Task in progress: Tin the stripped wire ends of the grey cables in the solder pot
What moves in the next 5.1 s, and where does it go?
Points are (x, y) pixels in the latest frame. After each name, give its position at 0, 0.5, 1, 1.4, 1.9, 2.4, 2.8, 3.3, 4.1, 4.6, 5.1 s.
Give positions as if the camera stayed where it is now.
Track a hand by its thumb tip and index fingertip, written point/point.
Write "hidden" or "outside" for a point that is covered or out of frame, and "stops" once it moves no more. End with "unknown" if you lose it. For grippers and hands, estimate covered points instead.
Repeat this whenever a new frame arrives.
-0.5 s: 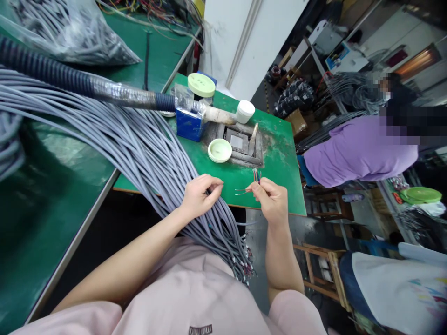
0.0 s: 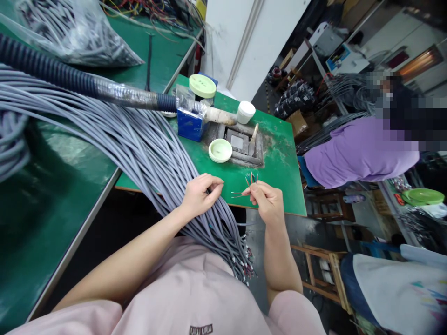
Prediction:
single grey cable with stripped wire ends: (256, 191) (251, 193) (245, 192) (243, 193) (235, 199) (235, 201) (234, 203) (241, 210) (246, 215) (247, 213) (242, 214)
left hand: (221, 184)/(223, 185) (221, 185)/(224, 186) (221, 185)/(224, 186) (221, 185)/(223, 185) (226, 190)/(222, 197) (236, 195)/(230, 201) (233, 194)/(230, 201) (232, 194)/(228, 201) (235, 194)/(230, 197) (235, 203)/(237, 201) (231, 192)/(227, 195)
right hand: (251, 185)/(242, 196) (244, 188)/(238, 198) (239, 190)/(238, 202) (234, 193)/(240, 207) (232, 200)/(239, 211) (239, 201)/(239, 214) (239, 203)/(240, 215) (232, 207)/(239, 218) (242, 203)/(234, 211) (243, 201)/(238, 212) (237, 205)/(230, 213)

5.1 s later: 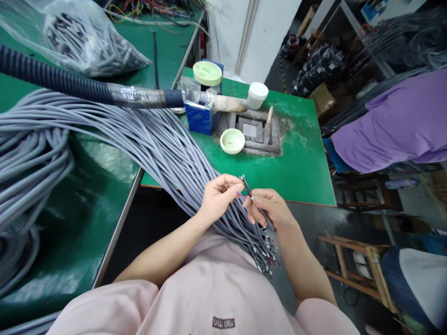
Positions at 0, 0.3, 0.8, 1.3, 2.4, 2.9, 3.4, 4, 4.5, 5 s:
single grey cable with stripped wire ends: (258, 207) (257, 192) (255, 181) (275, 180) (278, 168) (274, 169) (273, 170) (303, 220) (285, 242) (279, 242)
left hand: (245, 184)/(241, 187) (250, 188)/(243, 190) (241, 181)/(240, 183) (227, 170)/(228, 162) (227, 169)/(227, 164) (227, 169)/(227, 165) (227, 169)/(228, 165) (226, 168)/(227, 162) (229, 159)/(227, 120) (231, 157)/(227, 115)
right hand: (252, 198)/(245, 206) (248, 195)/(251, 191) (245, 182)/(247, 186) (239, 140)/(242, 144) (259, 128)/(267, 129) (258, 131)/(265, 130) (257, 131)/(263, 131) (324, 184)/(321, 189) (299, 227)/(296, 230) (292, 227)/(289, 230)

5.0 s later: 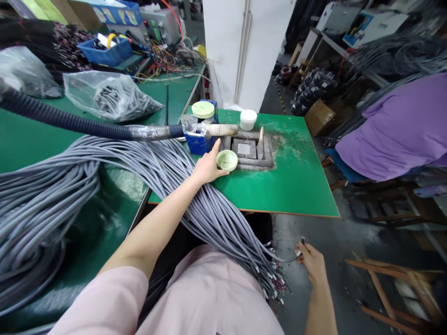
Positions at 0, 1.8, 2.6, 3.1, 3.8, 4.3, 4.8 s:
bundle of long grey cables: (161, 165) hidden (162, 165) (160, 165) (120, 204) (136, 177) (140, 172)
left hand: (227, 173)/(219, 139) (191, 163)/(191, 157) (203, 171)/(201, 170) (197, 186)/(188, 189) (149, 260)/(124, 271) (98, 303)/(114, 273) (95, 300)/(103, 269)

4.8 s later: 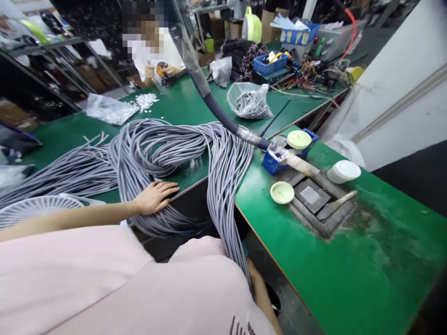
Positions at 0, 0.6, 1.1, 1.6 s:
bundle of long grey cables: (225, 152) (210, 144) (203, 143) (200, 145)

